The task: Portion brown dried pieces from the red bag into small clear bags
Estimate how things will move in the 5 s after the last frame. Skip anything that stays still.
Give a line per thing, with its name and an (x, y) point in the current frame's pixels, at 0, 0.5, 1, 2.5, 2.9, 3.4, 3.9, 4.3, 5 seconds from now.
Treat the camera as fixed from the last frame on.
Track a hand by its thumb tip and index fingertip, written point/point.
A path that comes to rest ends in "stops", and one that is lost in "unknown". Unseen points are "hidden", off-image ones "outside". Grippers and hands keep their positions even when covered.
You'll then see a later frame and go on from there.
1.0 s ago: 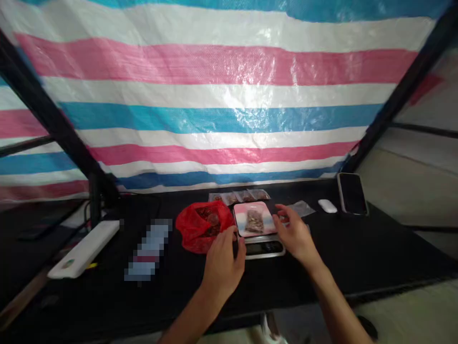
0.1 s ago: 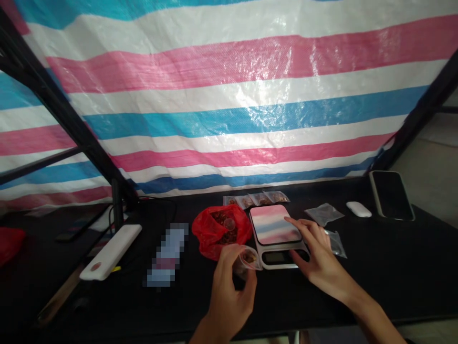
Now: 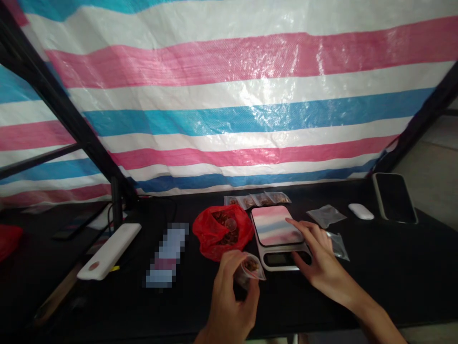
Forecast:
small clear zip bag: (250, 269) (250, 282) (241, 279) (232, 270) (232, 270) (235, 273) (270, 238) (280, 226) (280, 226)
left hand: (250, 274)/(248, 256) (245, 286)/(242, 268) (239, 282)/(235, 265) (232, 270)/(227, 259) (231, 270)/(227, 258) (234, 271)/(229, 258) (240, 262)/(229, 239) (226, 263)/(224, 244) (229, 274)/(240, 275)
right hand: (297, 248)/(288, 221) (298, 250)/(291, 223) (302, 248)/(292, 221) (311, 250)/(298, 222) (310, 251)/(298, 219) (307, 245)/(306, 216) (270, 246)/(267, 233) (279, 228)/(283, 211) (310, 226)/(303, 219)

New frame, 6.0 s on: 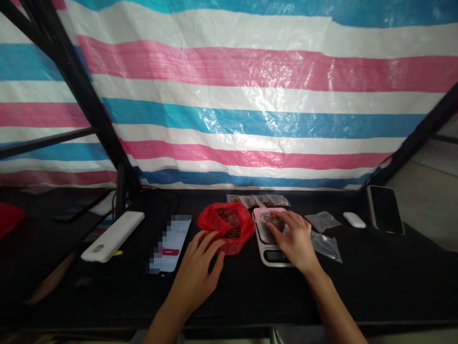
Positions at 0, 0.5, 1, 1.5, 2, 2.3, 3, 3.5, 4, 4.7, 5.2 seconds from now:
small clear zip bag: (273, 221) (234, 218) (227, 225) (229, 226) (257, 218) (277, 225) (282, 226) (282, 226) (274, 222) (200, 238) (199, 233)
red plastic bag of brown dried pieces: (226, 226) (226, 226) (219, 232) (221, 231) stops
small clear scoop cup: (233, 220) (233, 220) (233, 220) (233, 220) (233, 220) (233, 220) (233, 220) (233, 220) (233, 220) (233, 221) (219, 224)
left hand: (219, 252)/(226, 243) (205, 242)/(210, 233) (191, 233)/(197, 232) (195, 231)/(199, 230) (194, 231)/(198, 230) (193, 234)/(194, 231) (225, 273)/(236, 268) (224, 269)/(235, 265) (233, 262)/(240, 260) (208, 230)/(206, 236) (207, 224)/(206, 234)
right hand: (269, 223)/(270, 214) (235, 218)/(231, 211) (232, 228)/(222, 220) (234, 228)/(223, 217) (260, 220)/(259, 207) (280, 223)/(280, 215) (312, 216)/(305, 215) (298, 218)/(294, 216) (282, 224)/(281, 219) (236, 225)/(231, 217) (229, 229)/(214, 216)

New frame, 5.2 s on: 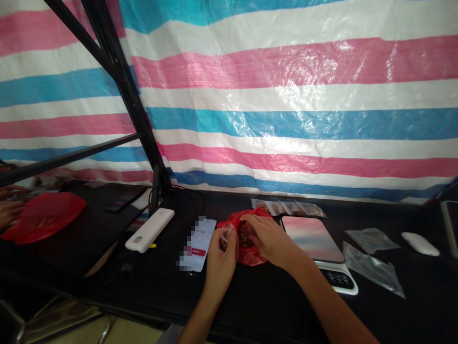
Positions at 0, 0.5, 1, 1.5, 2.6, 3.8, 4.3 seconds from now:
small clear zip bag: (226, 237) (226, 245) (228, 239) (238, 244) (234, 249) (313, 240) (313, 240)
small clear scoop cup: (246, 230) (250, 236) (258, 225) (243, 237) hidden (255, 233) (255, 233)
left hand: (236, 229)/(234, 239) (231, 230)/(229, 226) (236, 234)/(234, 233) (243, 241)/(242, 232) (225, 241)/(227, 224) (251, 269)/(264, 278) (244, 258)/(255, 267)
right hand: (257, 237)/(241, 221) (256, 239)/(241, 227) (263, 230)/(258, 215) (250, 238)/(233, 230) (244, 253)/(239, 230) (378, 232)/(365, 226) (358, 233)/(348, 231)

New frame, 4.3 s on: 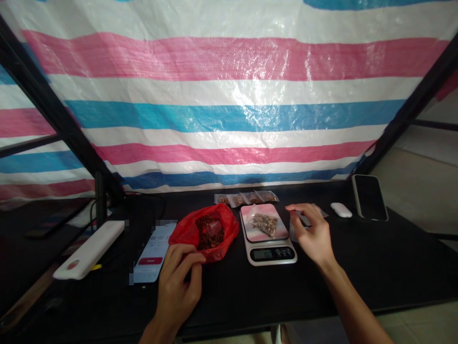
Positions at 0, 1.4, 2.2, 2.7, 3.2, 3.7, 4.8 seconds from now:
small clear zip bag: (263, 224) (214, 251) (211, 256) (212, 255) (219, 262) (273, 190) (271, 189)
small clear zip bag: (319, 212) (319, 212) (319, 212) (319, 212) (319, 212) (319, 212) (286, 212)
left hand: (194, 257)/(204, 262) (200, 241)/(209, 227) (194, 245)/(203, 243) (199, 251)/(206, 256) (196, 260)/(204, 266) (152, 287)/(166, 281) (252, 281)/(261, 271)
right hand: (293, 211)/(286, 210) (218, 237)/(216, 240) (208, 248)/(210, 252) (206, 252)/(203, 255) (217, 253)/(211, 267) (268, 184)/(272, 191) (280, 207)/(276, 206)

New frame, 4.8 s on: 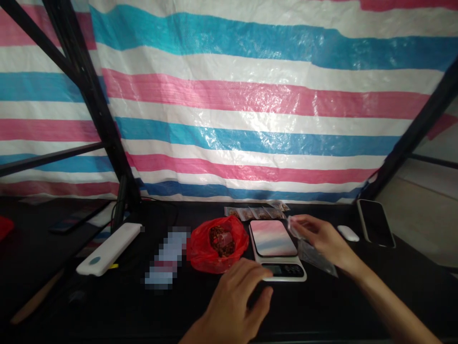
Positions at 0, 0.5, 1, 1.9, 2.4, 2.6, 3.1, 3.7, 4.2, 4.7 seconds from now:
small clear zip bag: (296, 228) (215, 255) (218, 264) (209, 234) (197, 228) (196, 231) (229, 287) (202, 248) (203, 245) (205, 246)
red plastic bag of brown dried pieces: (218, 244) (218, 244) (218, 244) (228, 249) (224, 250) (227, 252) (223, 251) (225, 242) (223, 243) (225, 240)
small clear scoop cup: (225, 240) hidden hidden (238, 238) (233, 238) (238, 239) (238, 242) (234, 236) (230, 244) (231, 242)
left hand: (267, 289)/(275, 279) (229, 258)/(223, 236) (228, 278)/(226, 246) (207, 242)/(210, 237) (205, 231)/(207, 230) (204, 232)/(204, 230) (223, 283)/(225, 289) (213, 253)/(210, 246) (214, 253)/(215, 237) (213, 244)/(212, 240)
right hand: (290, 222)/(286, 222) (215, 244)/(218, 256) (220, 256)/(218, 248) (243, 243)/(234, 237) (239, 246)/(231, 237) (247, 248)/(236, 239) (243, 247)/(235, 240) (242, 243)/(231, 231) (231, 247)/(225, 240) (234, 245)/(225, 238)

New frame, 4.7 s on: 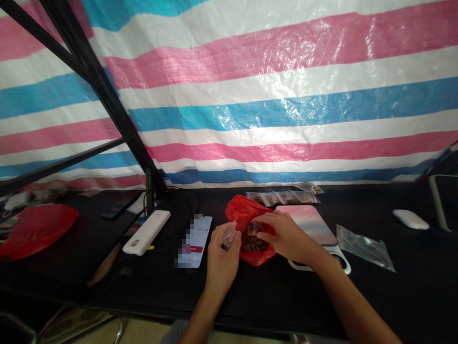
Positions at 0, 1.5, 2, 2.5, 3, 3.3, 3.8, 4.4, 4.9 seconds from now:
small clear zip bag: (228, 235) (232, 244) (239, 260) (238, 249) (225, 244) (224, 245) (227, 243) (231, 247) (232, 243)
small clear scoop cup: (256, 229) (233, 235) (257, 229) (256, 236) (252, 235) (255, 234) (249, 223) (235, 237) (237, 235)
left hand: (237, 232)/(236, 228) (235, 244)/(236, 229) (242, 251)/(241, 251) (244, 248)/(241, 243) (238, 240)/(231, 234) (239, 241)/(231, 232) (233, 237)/(234, 236) (236, 243)/(232, 231) (233, 245)/(234, 228)
right hand: (259, 233)/(250, 225) (241, 240)/(222, 229) (268, 232)/(251, 226) (262, 240)/(250, 234) (255, 237)/(244, 230) (255, 234)/(248, 231) (255, 226)/(245, 218) (251, 243)/(224, 231) (245, 240)/(224, 230)

